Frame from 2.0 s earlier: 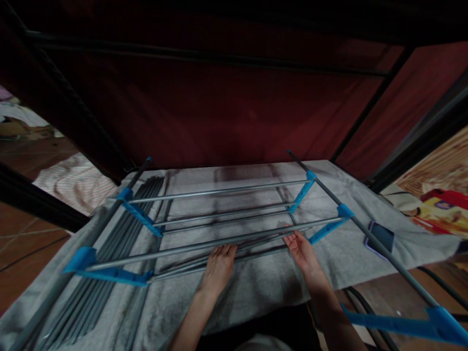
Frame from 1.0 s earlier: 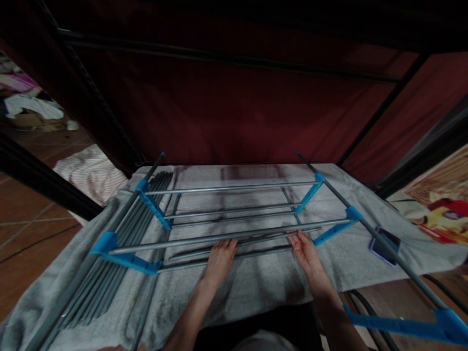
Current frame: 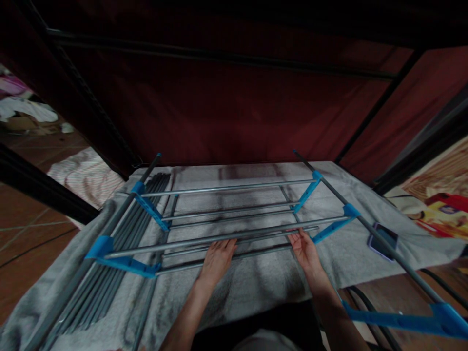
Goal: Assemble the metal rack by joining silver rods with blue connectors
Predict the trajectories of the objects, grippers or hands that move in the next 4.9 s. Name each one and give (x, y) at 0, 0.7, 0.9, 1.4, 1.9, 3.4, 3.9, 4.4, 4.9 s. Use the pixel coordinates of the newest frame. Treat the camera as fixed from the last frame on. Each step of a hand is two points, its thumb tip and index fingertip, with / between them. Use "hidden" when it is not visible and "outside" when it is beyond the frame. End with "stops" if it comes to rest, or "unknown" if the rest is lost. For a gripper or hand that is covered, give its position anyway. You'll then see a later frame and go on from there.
silver metal rod: (240, 241) (237, 239) (234, 240) (231, 239) (231, 229) (233, 223) (237, 218) stops
silver metal rod: (238, 239) (235, 236) (232, 238) (229, 237) (230, 225) (232, 221) (235, 216) stops
left hand: (233, 248)/(236, 242) (230, 246)/(232, 242) (229, 246)/(230, 241) (228, 243)/(229, 240) (225, 234)/(229, 227) (231, 229)/(233, 224) (231, 227)/(232, 222) (230, 226)/(232, 220) (209, 232)/(212, 222)
right hand: (299, 230)/(300, 232) (298, 231)/(299, 231) (298, 230)/(299, 231) (295, 227)/(297, 226) (291, 203)/(292, 207) (290, 195)/(291, 198) (276, 218)/(275, 217) (271, 208)/(268, 208) (268, 204)/(268, 207)

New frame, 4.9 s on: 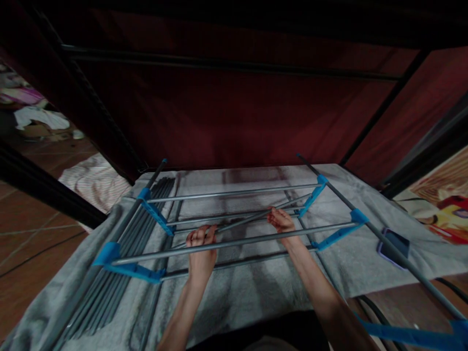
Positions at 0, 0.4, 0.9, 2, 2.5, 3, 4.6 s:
silver metal rod: (241, 222) (243, 225) (242, 226) (239, 224) (238, 223) (234, 222) (243, 208)
silver metal rod: (238, 220) (238, 223) (237, 222) (234, 221) (234, 221) (227, 221) (238, 219)
left hand: (214, 238)/(216, 227) (192, 251)/(198, 241) (190, 249)/(195, 239) (189, 247)/(194, 237) (189, 249)/(195, 237) (189, 239)/(194, 229) (139, 208)/(161, 212)

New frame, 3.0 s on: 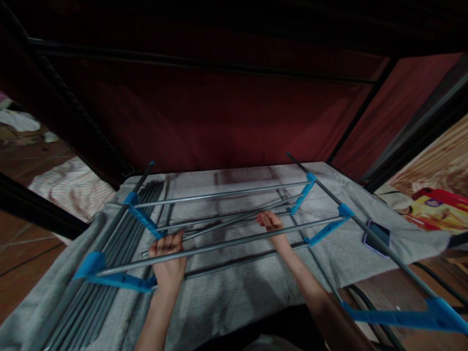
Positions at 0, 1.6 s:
silver metal rod: (228, 223) (236, 209)
silver metal rod: (221, 222) (232, 220)
left hand: (181, 243)/(187, 233) (126, 215)/(150, 217)

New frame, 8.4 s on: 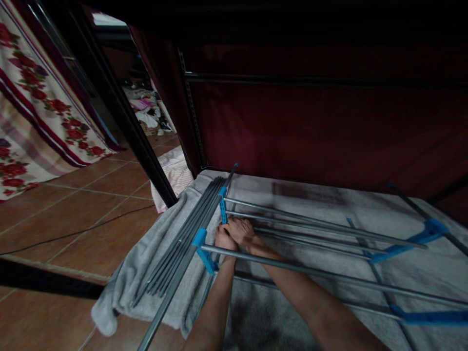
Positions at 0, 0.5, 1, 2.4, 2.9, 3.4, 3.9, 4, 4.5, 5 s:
right hand: (224, 225)/(229, 225) (226, 225)/(228, 225) (231, 226)/(229, 225) (251, 241)/(245, 230) (241, 237)/(237, 236) stops

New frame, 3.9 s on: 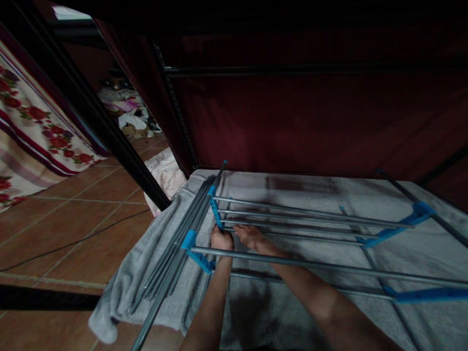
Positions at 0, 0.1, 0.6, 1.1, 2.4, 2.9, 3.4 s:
metal rack frame with blue connectors: (294, 244) (294, 244) (294, 244) (294, 244) hidden (281, 243) (285, 241)

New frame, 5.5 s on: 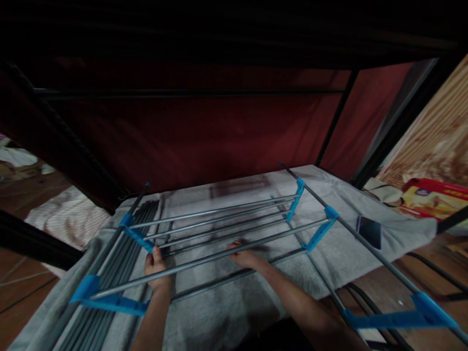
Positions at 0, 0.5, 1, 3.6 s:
left hand: (157, 250)/(161, 252) (157, 249)/(161, 252) (168, 264)/(165, 262) (270, 199)/(267, 199)
right hand: (232, 255)/(228, 257) (269, 246)/(263, 247) (274, 250)/(267, 250) (295, 192)/(291, 188)

